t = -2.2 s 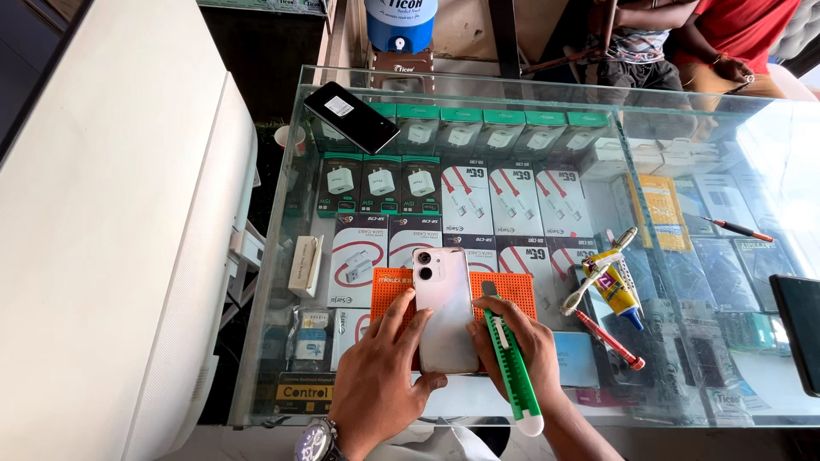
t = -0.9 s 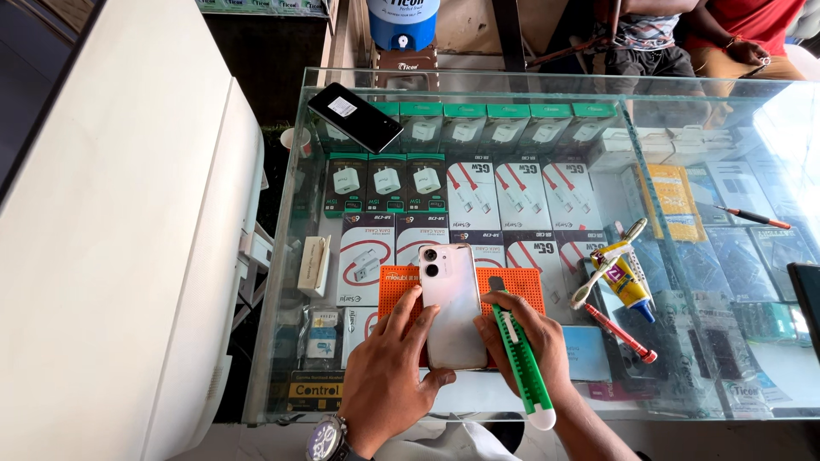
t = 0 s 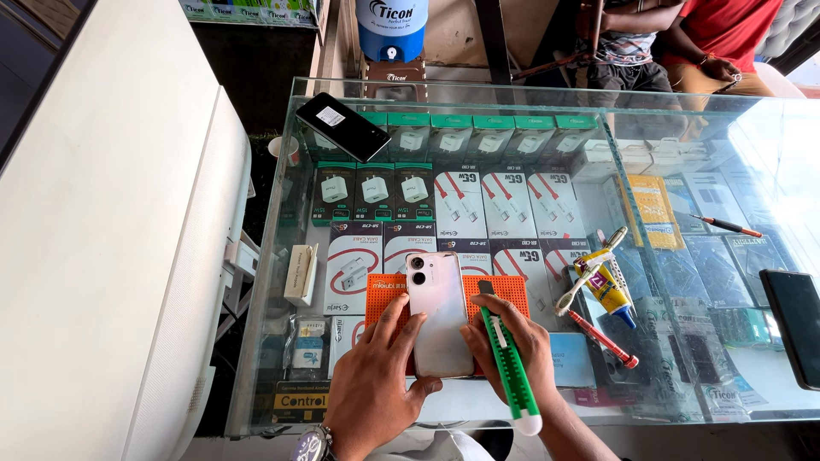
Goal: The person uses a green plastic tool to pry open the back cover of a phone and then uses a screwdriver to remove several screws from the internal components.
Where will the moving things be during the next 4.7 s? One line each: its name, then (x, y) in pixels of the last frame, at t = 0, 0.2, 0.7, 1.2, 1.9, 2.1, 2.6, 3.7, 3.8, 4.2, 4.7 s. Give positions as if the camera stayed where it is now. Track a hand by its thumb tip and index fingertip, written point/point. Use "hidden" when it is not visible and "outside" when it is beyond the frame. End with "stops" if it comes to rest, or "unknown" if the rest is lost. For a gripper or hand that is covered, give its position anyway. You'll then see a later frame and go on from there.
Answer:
green utility knife: (510, 361) (503, 352) (518, 335) (555, 354) (549, 297) (550, 291) (552, 289) (547, 266) (546, 265) (544, 273) (545, 277)
left hand: (443, 387)/(419, 311) (443, 387)/(418, 312) (433, 305)/(402, 274) (447, 294)/(430, 261) (447, 299)/(407, 235) (446, 299)/(407, 233) (447, 299)/(407, 235) (446, 303)/(409, 235) (445, 303)/(408, 235) (446, 302)/(409, 233) (445, 310)/(427, 255)
right hand: (465, 331)/(476, 301) (467, 322)/(482, 291) (475, 315)/(482, 291) (519, 331)/(504, 291) (500, 277)/(506, 255) (505, 275)/(505, 253) (505, 274)/(505, 254) (520, 259)/(508, 250) (521, 259)/(507, 250) (522, 271)/(506, 257) (515, 280)/(501, 263)

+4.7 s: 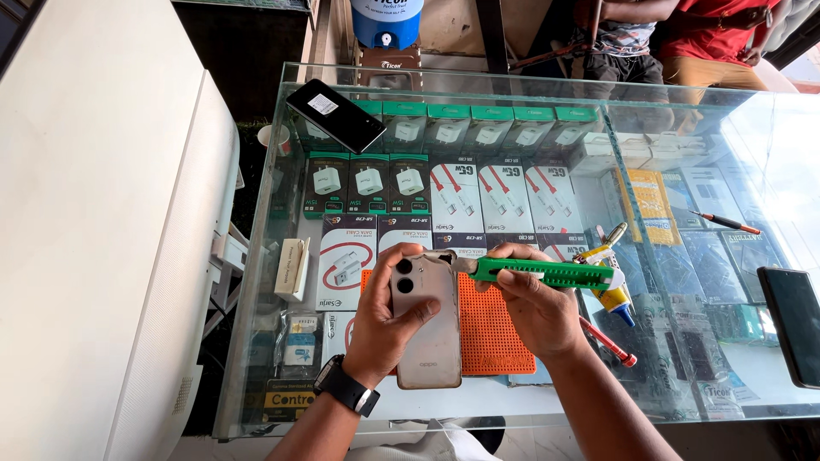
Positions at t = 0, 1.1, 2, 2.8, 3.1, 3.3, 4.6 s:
green utility knife: (539, 273) (560, 253) stops
white smartphone body: (427, 319) (432, 316) (432, 342) (453, 318) (444, 328) (459, 312) (436, 322)
phone back cover, white with dark inside: (427, 319) (432, 316) (432, 342) (449, 286) (449, 281) (453, 283) (419, 289)
left hand: (438, 305)/(419, 250) (442, 296)/(420, 255) (462, 310)/(445, 254) (452, 319)/(422, 249) (446, 314)/(424, 250) (450, 335)/(424, 256) (399, 319)/(418, 278)
right hand: (509, 276)/(495, 258) (452, 321)/(444, 297) (466, 299)/(448, 291) (468, 293)/(459, 285) (463, 292)/(457, 287) stops

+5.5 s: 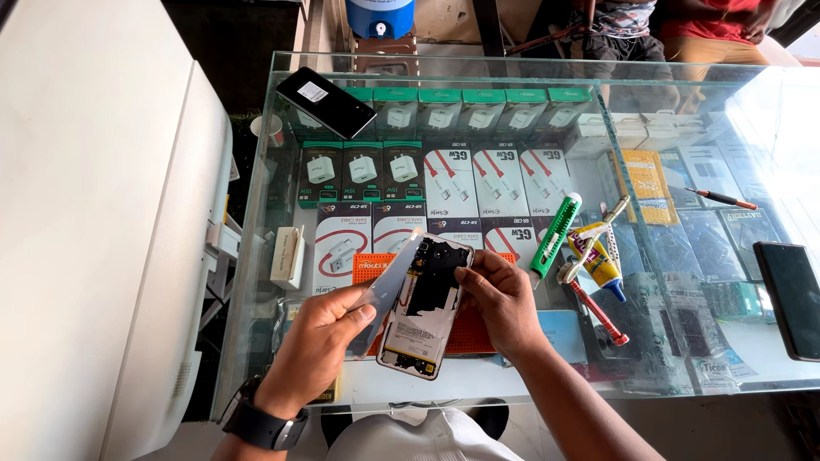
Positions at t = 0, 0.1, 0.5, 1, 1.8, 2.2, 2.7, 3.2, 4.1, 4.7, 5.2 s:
white smartphone body: (425, 307) (425, 306) (436, 306) (450, 318) (459, 310) (449, 296) (446, 295) (442, 293) (441, 287) (441, 289) (430, 300)
phone back cover, white with dark inside: (386, 293) (382, 289) (377, 294) (371, 305) (291, 318) (273, 364) (85, 405) (180, 350) (331, 264) (357, 215) (371, 228)
left hand: (371, 308)/(393, 295) (367, 305)/(383, 299) (357, 310)/(369, 300) (344, 314)/(369, 306) (251, 340)/(278, 325) (220, 415)/(240, 381) (193, 405)/(203, 373) (189, 392)/(197, 359) (312, 282)/(302, 243) (344, 214)/(339, 186) (364, 245)/(351, 210)
right hand: (461, 272)/(451, 270) (463, 270)/(455, 268) (473, 265)/(462, 259) (478, 261)/(464, 247) (489, 256)/(476, 241) (489, 253)/(482, 242) (490, 257)/(481, 243) (487, 255)/(480, 241) (488, 260)/(486, 245) (485, 260)/(484, 243) (450, 265)/(464, 240)

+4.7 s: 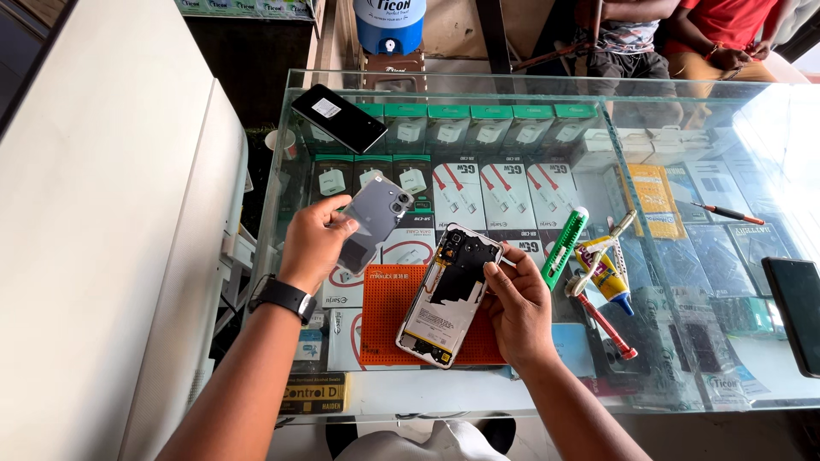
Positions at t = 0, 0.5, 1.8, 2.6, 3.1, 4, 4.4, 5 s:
phone back cover, white with dark inside: (368, 224) (381, 237) (407, 285) stops
left hand: (355, 223)/(350, 196) (375, 253)/(362, 219) (397, 266)/(402, 269) (398, 267)/(401, 267) (405, 274)/(405, 276) (403, 271)/(405, 269) stops
right hand: (493, 267)/(492, 251) (459, 273)/(472, 248) (498, 233)/(491, 236) (494, 224)/(506, 214) (445, 242)/(446, 246) (494, 213)/(484, 213) (498, 211)/(500, 204) (439, 250)/(438, 245)

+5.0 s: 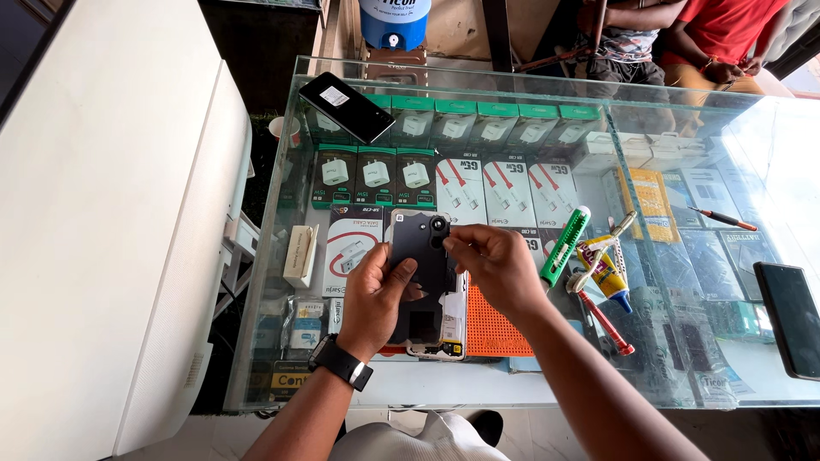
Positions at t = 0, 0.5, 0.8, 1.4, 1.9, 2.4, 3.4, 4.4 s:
right hand: (449, 243)/(447, 239) (451, 240)/(460, 245) (462, 220)/(473, 230) (448, 229)/(448, 237) (461, 232)/(467, 238) (505, 184)/(503, 182) (450, 242)/(454, 241) (465, 268)/(476, 282)

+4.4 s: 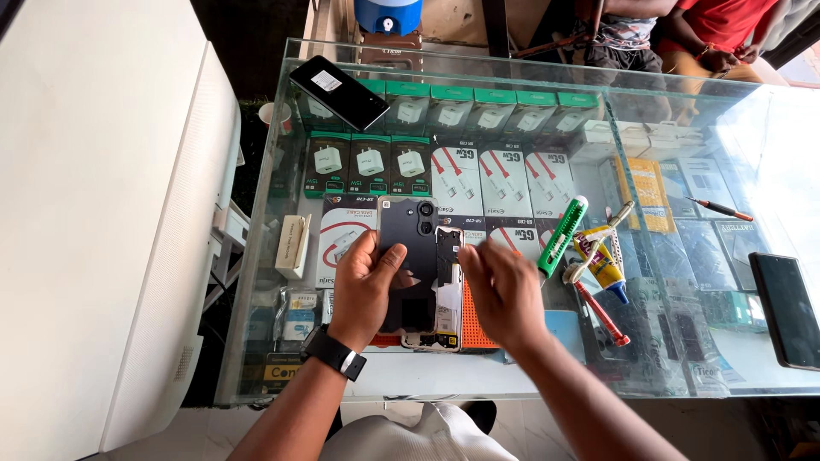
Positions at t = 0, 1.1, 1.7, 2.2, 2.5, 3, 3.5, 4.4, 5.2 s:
right hand: (463, 260)/(474, 274) (452, 310)/(456, 313) (541, 195)/(522, 175) (513, 187)/(507, 189) (513, 199)/(508, 174) (495, 228)/(500, 187) (500, 212)/(496, 205) (516, 213)/(531, 165) (513, 197)/(527, 168)

